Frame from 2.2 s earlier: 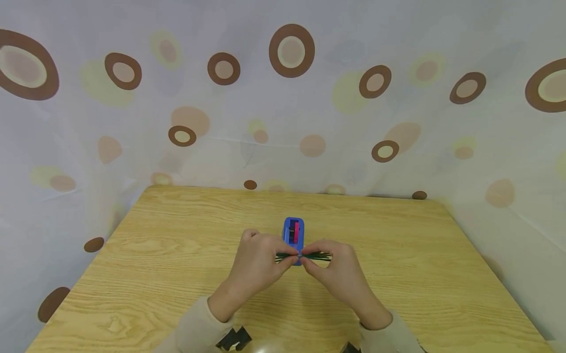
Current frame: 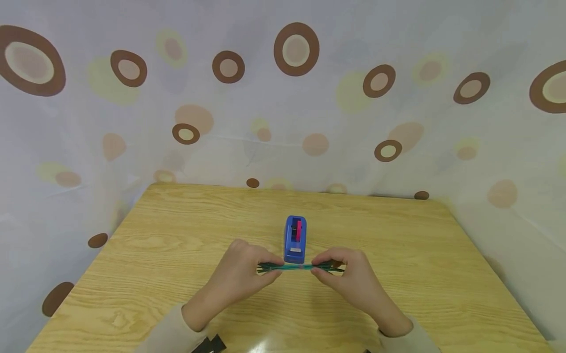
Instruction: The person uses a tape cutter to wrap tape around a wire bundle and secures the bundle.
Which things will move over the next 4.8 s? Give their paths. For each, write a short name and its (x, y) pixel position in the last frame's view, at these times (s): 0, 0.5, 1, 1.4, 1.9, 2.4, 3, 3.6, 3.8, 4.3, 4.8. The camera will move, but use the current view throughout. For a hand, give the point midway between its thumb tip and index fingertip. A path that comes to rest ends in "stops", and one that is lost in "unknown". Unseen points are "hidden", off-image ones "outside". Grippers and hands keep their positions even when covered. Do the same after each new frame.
green wire bundle: (298, 267) (295, 277) (292, 294) (289, 307) (288, 316) (288, 320) stops
left hand: (290, 266) (287, 277) (283, 293) (281, 304) (279, 312) (279, 316) (278, 320) (282, 316) (282, 314) (284, 311) (286, 303)
right hand: (317, 266) (315, 276) (312, 292) (310, 303) (307, 313) (308, 317) (307, 318) (307, 316) (308, 314) (307, 309) (308, 301)

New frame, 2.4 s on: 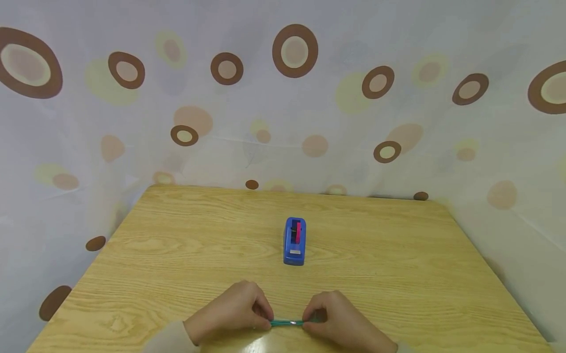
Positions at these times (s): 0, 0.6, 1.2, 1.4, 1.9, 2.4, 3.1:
left hand: (279, 319) (278, 322) (282, 318) (282, 317) (284, 313) (286, 305) (290, 280)
right hand: (308, 319) (307, 321) (307, 319) (308, 316) (307, 312) (308, 303) (305, 285)

